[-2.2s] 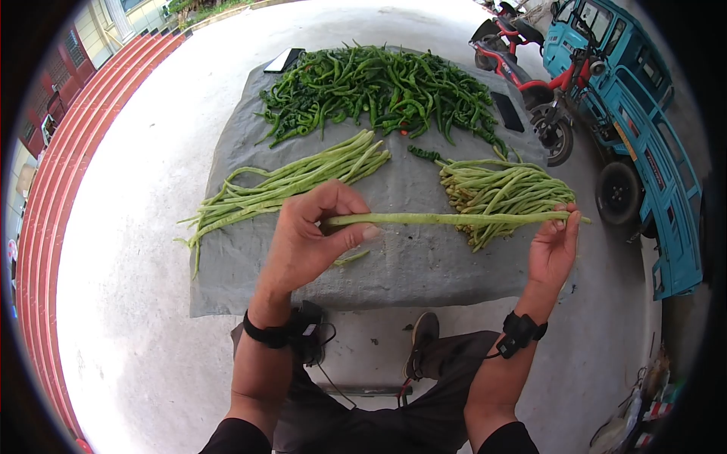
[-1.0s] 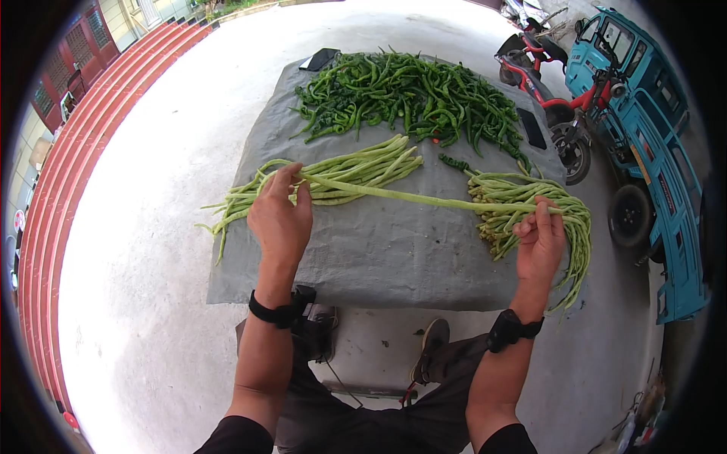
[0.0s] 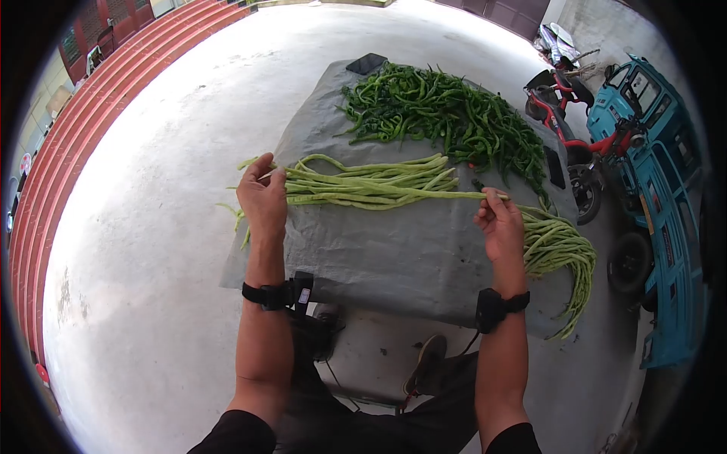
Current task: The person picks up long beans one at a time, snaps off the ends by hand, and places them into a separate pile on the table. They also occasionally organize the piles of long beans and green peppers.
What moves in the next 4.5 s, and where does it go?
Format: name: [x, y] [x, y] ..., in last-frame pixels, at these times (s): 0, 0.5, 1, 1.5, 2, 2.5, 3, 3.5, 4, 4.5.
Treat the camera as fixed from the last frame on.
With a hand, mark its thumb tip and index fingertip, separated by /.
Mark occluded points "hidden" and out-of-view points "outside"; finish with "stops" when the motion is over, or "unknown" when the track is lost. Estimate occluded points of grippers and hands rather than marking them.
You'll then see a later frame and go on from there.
pale green long bean with curled tip: [369, 185] [355, 182] [352, 180] [365, 179] hidden hidden hidden hidden hidden hidden
left hand: [282, 167]/[270, 156] [281, 174]/[265, 170] [276, 173]/[258, 166] [290, 165]/[284, 157] [335, 166]/[335, 162] [383, 175]/[385, 172] [392, 179]/[392, 175] [396, 180]/[395, 178] [397, 181]/[394, 177] [406, 187]/[406, 184]
right hand: [493, 191]/[488, 191] [458, 161]/[459, 166] [453, 159]/[455, 163] [477, 169]/[477, 168] [561, 231]/[559, 231] [541, 245]/[546, 245] [543, 248]/[547, 246] [544, 244]/[548, 244] [539, 239]/[545, 239] [531, 234]/[535, 229]

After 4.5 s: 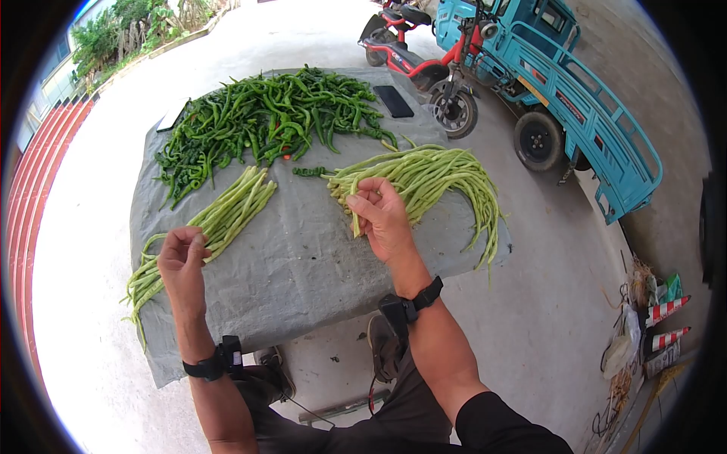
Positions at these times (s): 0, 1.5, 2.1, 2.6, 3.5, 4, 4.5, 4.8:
pale green long bean with kink: [411, 169] [308, 214] [306, 207] [279, 209] [272, 200] [272, 205] [270, 215] [266, 222]
left hand: [198, 236]/[199, 233] [264, 249]/[272, 237] [198, 238]/[219, 224] [157, 239]/[171, 225] [158, 238]/[169, 221] [160, 238]/[170, 222] [158, 239]/[171, 235] [156, 239]/[167, 248]
right hand: [351, 199]/[361, 187] [305, 233]/[297, 239] [352, 192]/[337, 194] [403, 174]/[391, 174] [417, 178]/[407, 164] [422, 174]/[412, 164] [423, 174]/[413, 175] [420, 171]/[417, 188]

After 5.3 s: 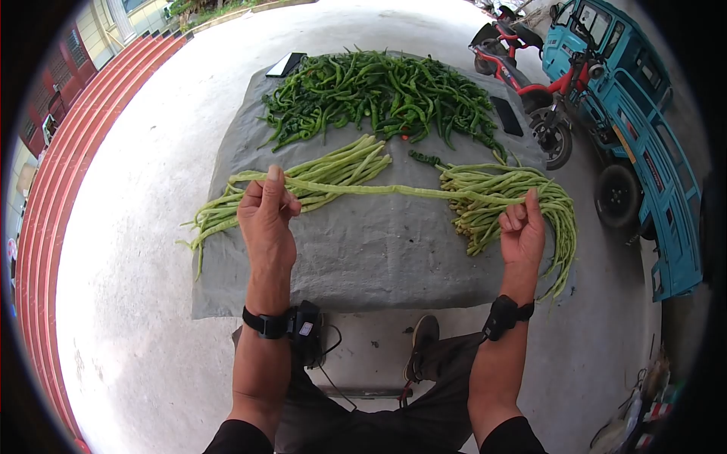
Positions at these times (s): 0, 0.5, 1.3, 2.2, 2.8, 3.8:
pale green long bean with kink: [403, 190] [402, 186] [406, 186] [406, 188] [407, 190] [402, 213]
left hand: [273, 171]/[279, 188] [273, 174]/[283, 163] [273, 174]/[283, 164] [274, 173]/[283, 165] stops
right hand: [537, 191]/[528, 204] [531, 193]/[520, 185] [534, 193]/[522, 185] [533, 193]/[522, 187] [533, 194]/[523, 188] [512, 193]/[505, 193]

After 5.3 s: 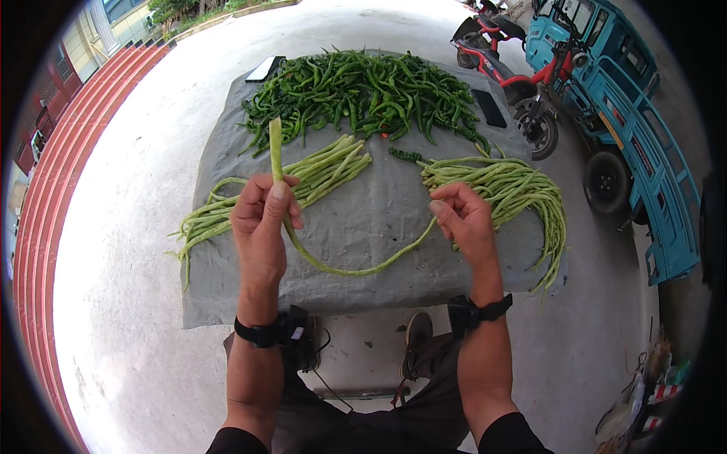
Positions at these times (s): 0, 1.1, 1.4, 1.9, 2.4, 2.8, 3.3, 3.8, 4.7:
pale green long bean with kink: [352, 272] [347, 281] [348, 281] [353, 280] [358, 278] [353, 270] [353, 249] [357, 245] [349, 234]
left hand: [279, 184]/[293, 183] [380, 231]/[373, 234] [381, 232]/[372, 232] [385, 233]/[378, 237] [392, 238]/[386, 237] [391, 240]/[383, 237] [387, 241]/[382, 235] [389, 240]/[383, 237] [373, 234]/[360, 233]
right hand: [433, 205]/[435, 198] [408, 225]/[404, 217] [406, 228]/[403, 220] [404, 225]/[405, 220] [402, 222]/[402, 219] [417, 213]/[414, 210] [480, 191]/[469, 187] [496, 191]/[489, 188] [534, 193]/[527, 189]

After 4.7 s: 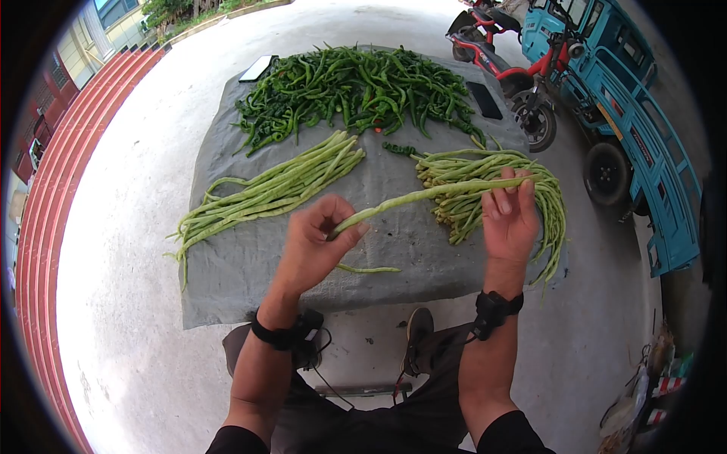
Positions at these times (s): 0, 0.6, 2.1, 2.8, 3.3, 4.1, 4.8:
pale green long bean with kink: [337, 229] [315, 192] [268, 200] [269, 216] [278, 207] stops
left hand: [364, 230]/[351, 228] [281, 216]/[276, 206] [183, 233]/[184, 229] [181, 227]/[183, 224] [233, 212]/[237, 203] [319, 200]/[324, 199] [322, 202]/[328, 202]
right hand: [530, 183]/[522, 179] [522, 175]/[513, 176] [349, 148]/[352, 154] [365, 161]/[375, 159] [368, 179]/[367, 179] [422, 198]/[422, 200] [487, 206]/[502, 208]

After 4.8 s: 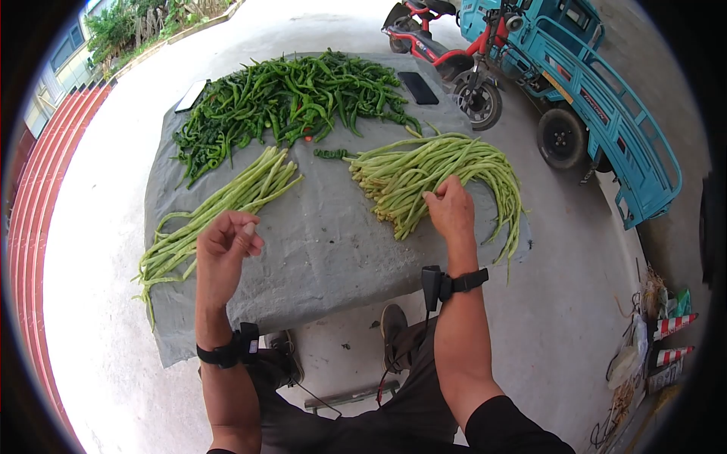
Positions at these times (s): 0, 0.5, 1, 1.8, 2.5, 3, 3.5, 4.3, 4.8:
slender green long bean: [471, 177] [452, 166] [404, 168] [355, 203] [313, 206] [301, 185] stops
left hand: [251, 225]/[257, 223] [256, 228]/[260, 225] [307, 249]/[307, 234] [276, 228]/[277, 215] [167, 215]/[179, 211] [161, 218]/[173, 209] [168, 218]/[175, 203] [165, 224]/[166, 201] [162, 223]/[164, 203]
right hand: [429, 195]/[444, 194] [408, 186]/[415, 174] [368, 185]/[363, 174] [315, 230]/[317, 219] [345, 209]/[347, 200] [373, 182]/[376, 165] [409, 163]/[410, 156] [419, 165]/[425, 155] [423, 161]/[430, 154]

